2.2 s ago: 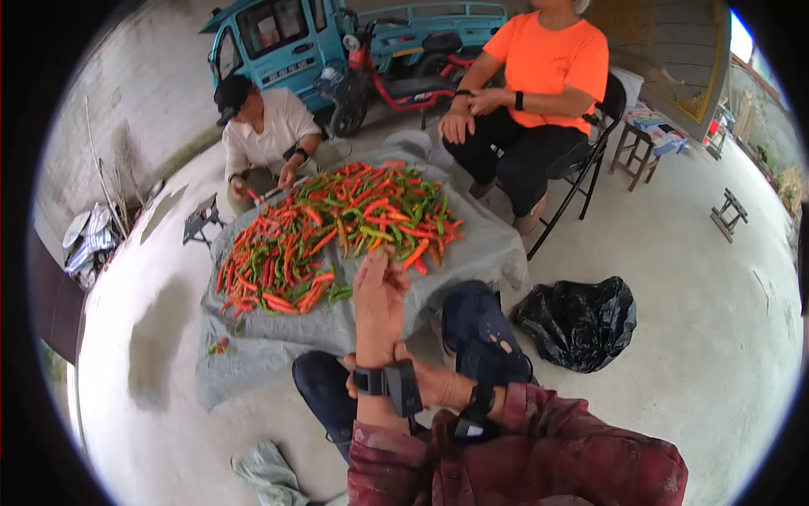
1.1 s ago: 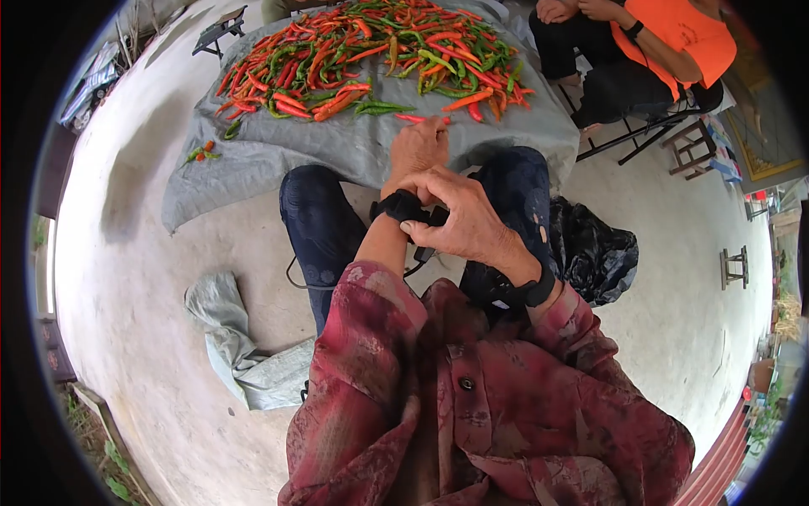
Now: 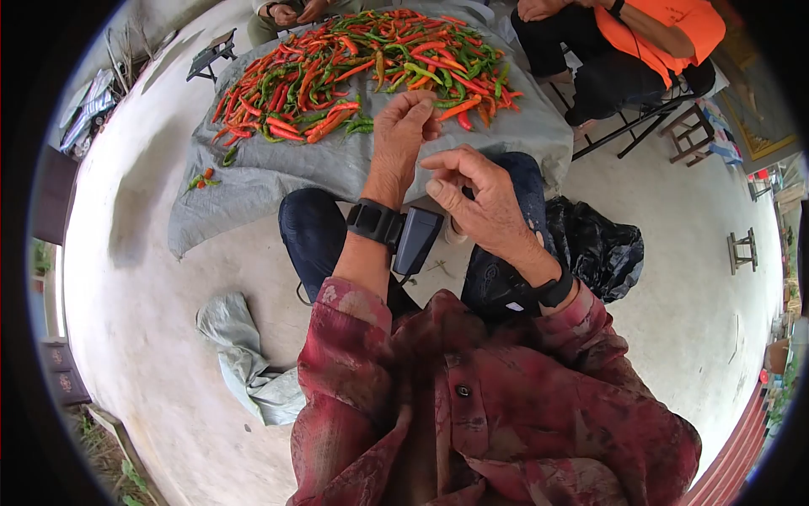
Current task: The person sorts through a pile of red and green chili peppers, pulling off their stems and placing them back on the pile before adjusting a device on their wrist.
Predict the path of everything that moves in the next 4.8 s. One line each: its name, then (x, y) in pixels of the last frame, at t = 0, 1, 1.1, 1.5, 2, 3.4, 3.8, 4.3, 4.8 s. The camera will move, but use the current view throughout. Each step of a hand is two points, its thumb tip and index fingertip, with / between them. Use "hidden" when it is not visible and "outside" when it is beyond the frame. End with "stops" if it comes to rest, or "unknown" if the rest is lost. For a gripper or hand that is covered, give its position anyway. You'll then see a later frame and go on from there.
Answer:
green chili pepper: (360, 126) (386, 122) (385, 125) (368, 91) (405, 76) hidden hidden hidden hidden
left hand: (426, 102)/(434, 98) (367, 115)/(369, 109) (367, 125)/(368, 120) (366, 87)/(363, 85) (386, 83)/(387, 84) (388, 114)/(390, 109) (387, 101)/(381, 94) (377, 86)/(378, 89) (370, 84)/(377, 92)
right hand: (423, 194)/(423, 166) (393, 70)/(391, 72) (399, 78)/(399, 80) (403, 82)/(405, 85) (398, 96)/(408, 104) (406, 84)/(404, 81) (389, 91)/(396, 104) (393, 88)/(395, 101) (444, 49)/(451, 50)

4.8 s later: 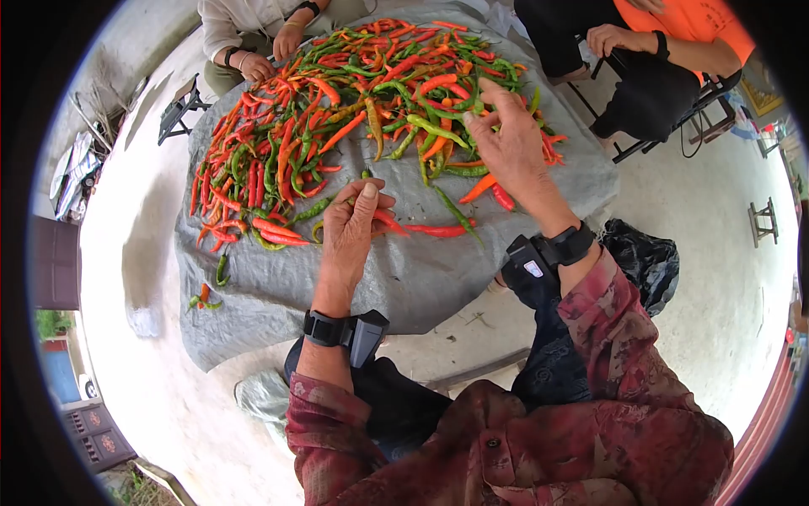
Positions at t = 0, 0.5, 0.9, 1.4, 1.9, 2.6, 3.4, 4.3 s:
red chili pepper: (386, 220) (403, 204) (472, 99) (486, 133) stops
left hand: (371, 184)/(383, 186) (381, 179)/(390, 179) (380, 204)/(376, 191) (366, 209)/(361, 204) (354, 202)/(359, 175) (364, 210)/(350, 184) (315, 209)/(311, 195) (367, 186)/(372, 185)
right hand: (470, 109)/(477, 105) (410, 215)/(423, 213) (482, 112)/(499, 84) (433, 166)/(435, 158) (414, 195)/(415, 185) (415, 196)/(416, 183) (443, 129)/(446, 118) (394, 214)/(404, 202)

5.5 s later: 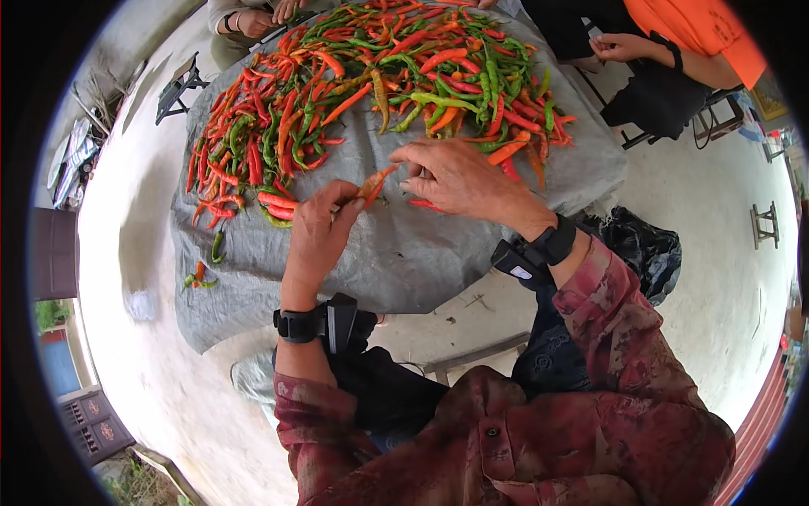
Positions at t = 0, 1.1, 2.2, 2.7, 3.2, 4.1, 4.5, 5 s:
plump red chili pepper: (425, 204) (425, 204) (425, 204) (425, 204) (425, 204) (432, 180) (426, 122) (425, 140)
thin green chili pepper: (461, 187) (461, 187) (461, 187) (461, 187) hidden hidden (432, 162) (419, 120)
brownish orange chili pepper: (374, 185) (426, 113) (510, 83) hidden hidden hidden hidden hidden
olive yellow chili pepper: (339, 188) (339, 188) (404, 186) (513, 94) stops
curved red chili pepper: hidden hidden hidden (393, 173) (411, 126) hidden hidden hidden
left hand: (362, 207)/(357, 196) (415, 195)/(409, 192) (409, 183)/(408, 165) (364, 191)/(361, 180) (396, 183)/(389, 177) (367, 185)/(366, 176) (443, 185)/(424, 174) (425, 180)/(397, 155)
right hand: (407, 184)/(403, 167) (420, 126)/(415, 137) (410, 132)/(399, 178) (465, 82)/(438, 99) (397, 153)/(403, 174) (447, 200)/(453, 180) (411, 138)/(407, 127) (417, 142)/(403, 123)

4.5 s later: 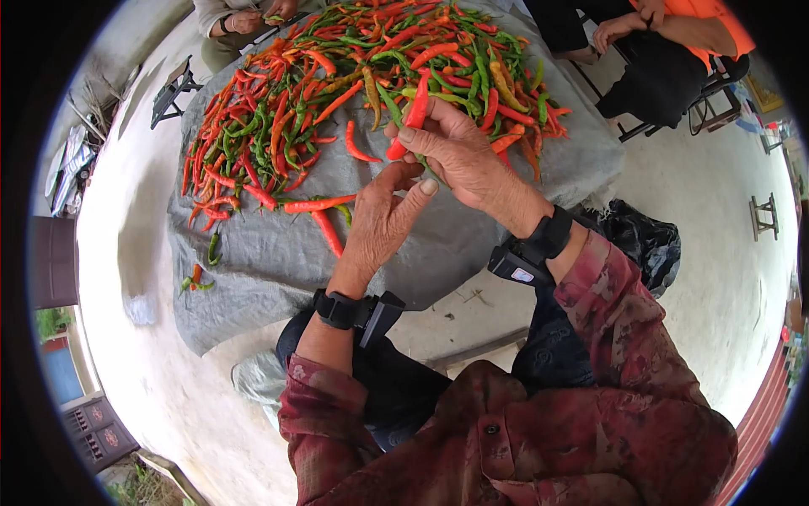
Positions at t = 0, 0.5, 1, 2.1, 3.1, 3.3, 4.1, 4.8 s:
plump red chili pepper: (413, 116) (415, 134) (424, 143) (557, 92) stops
thin green chili pepper: (422, 157) (409, 115) (429, 117) hidden hidden hidden hidden hidden
small curved red chili pepper: (355, 147) (355, 147) (355, 147) (392, 142) hidden hidden hidden hidden
orange-red chili pepper: (317, 204) (317, 204) (317, 204) (317, 204) (361, 154) (375, 152) (397, 136) (461, 101)
light green chili pepper: hidden hidden hidden hidden (399, 185) (399, 185) (399, 185) (398, 153)
left hand: (434, 180)/(416, 170) (416, 175)/(388, 152) (400, 178)/(395, 175) (393, 191)/(402, 174) (372, 178)/(360, 167) (382, 175)/(369, 168) (377, 179)/(373, 162) (403, 166)/(377, 143)
right hand: (400, 134)/(397, 122) (407, 137)/(393, 119) (412, 136)/(411, 142) (393, 146)/(390, 162) (403, 130)/(403, 137) (387, 162)/(393, 158) (398, 128)/(393, 137) (463, 83)/(450, 94)

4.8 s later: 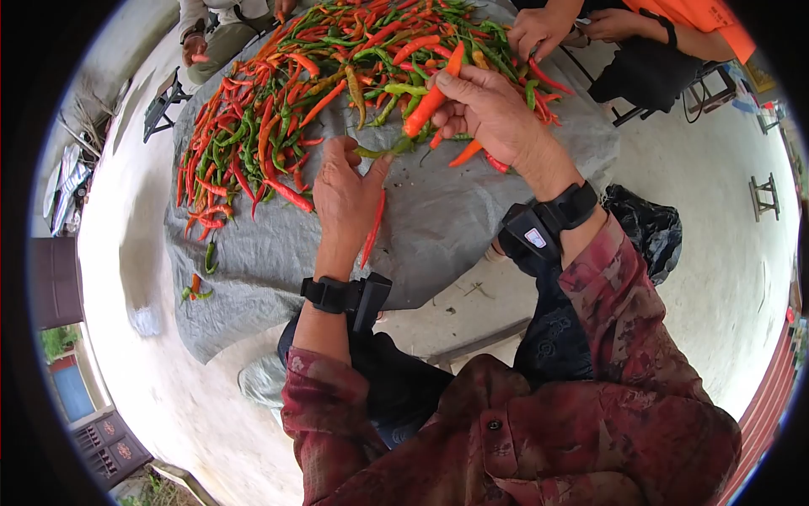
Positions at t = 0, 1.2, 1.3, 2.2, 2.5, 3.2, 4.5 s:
light green chili pepper: (382, 151) (388, 126) (379, 140) (327, 86) (345, 82) hidden hidden
long red chili pepper: (374, 228) (374, 228) (374, 228) (374, 228) (374, 228) (373, 186) hidden
left hand: (388, 163)/(361, 142) (378, 180)/(370, 167) (368, 188)/(363, 173) (343, 180)/(332, 179) (367, 205)/(363, 204) (381, 183)/(367, 163) (271, 138)/(250, 125)
right hand: (441, 75)/(429, 87) (376, 127)/(383, 149) (371, 124)/(373, 146) (339, 114)/(348, 126) (354, 102)/(367, 121) (394, 83)/(382, 94) (378, 110)/(374, 126)

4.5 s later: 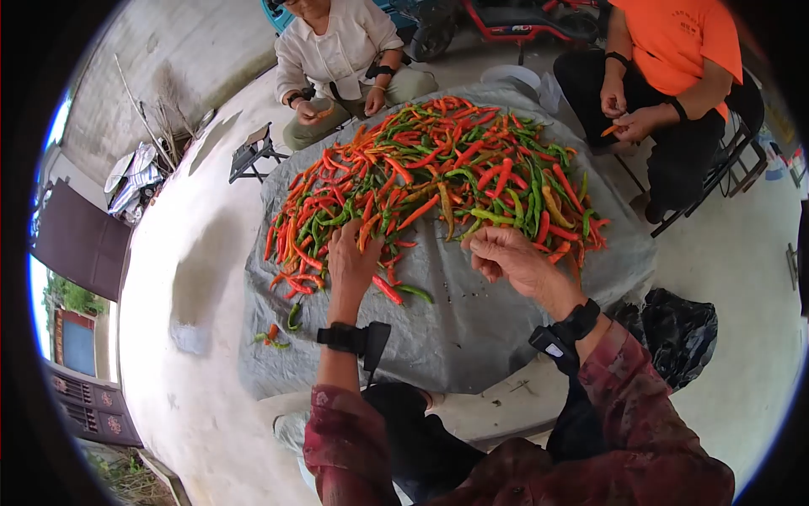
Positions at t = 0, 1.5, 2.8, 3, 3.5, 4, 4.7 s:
long orange chili pepper: hidden hidden (463, 241) (475, 234) (459, 253) (477, 203) hidden
left hand: (378, 238)/(360, 221) (428, 296)/(420, 267) (452, 286)/(453, 262) (440, 291)/(436, 281) (425, 298)/(416, 290) (417, 299)/(415, 291) (393, 305)/(391, 300)
right hand: (473, 239)/(466, 249) (476, 238)/(471, 246) (452, 265)/(443, 264) (472, 238)/(463, 245) (451, 254)/(453, 267) (449, 246)/(453, 252) (420, 264)/(420, 241)

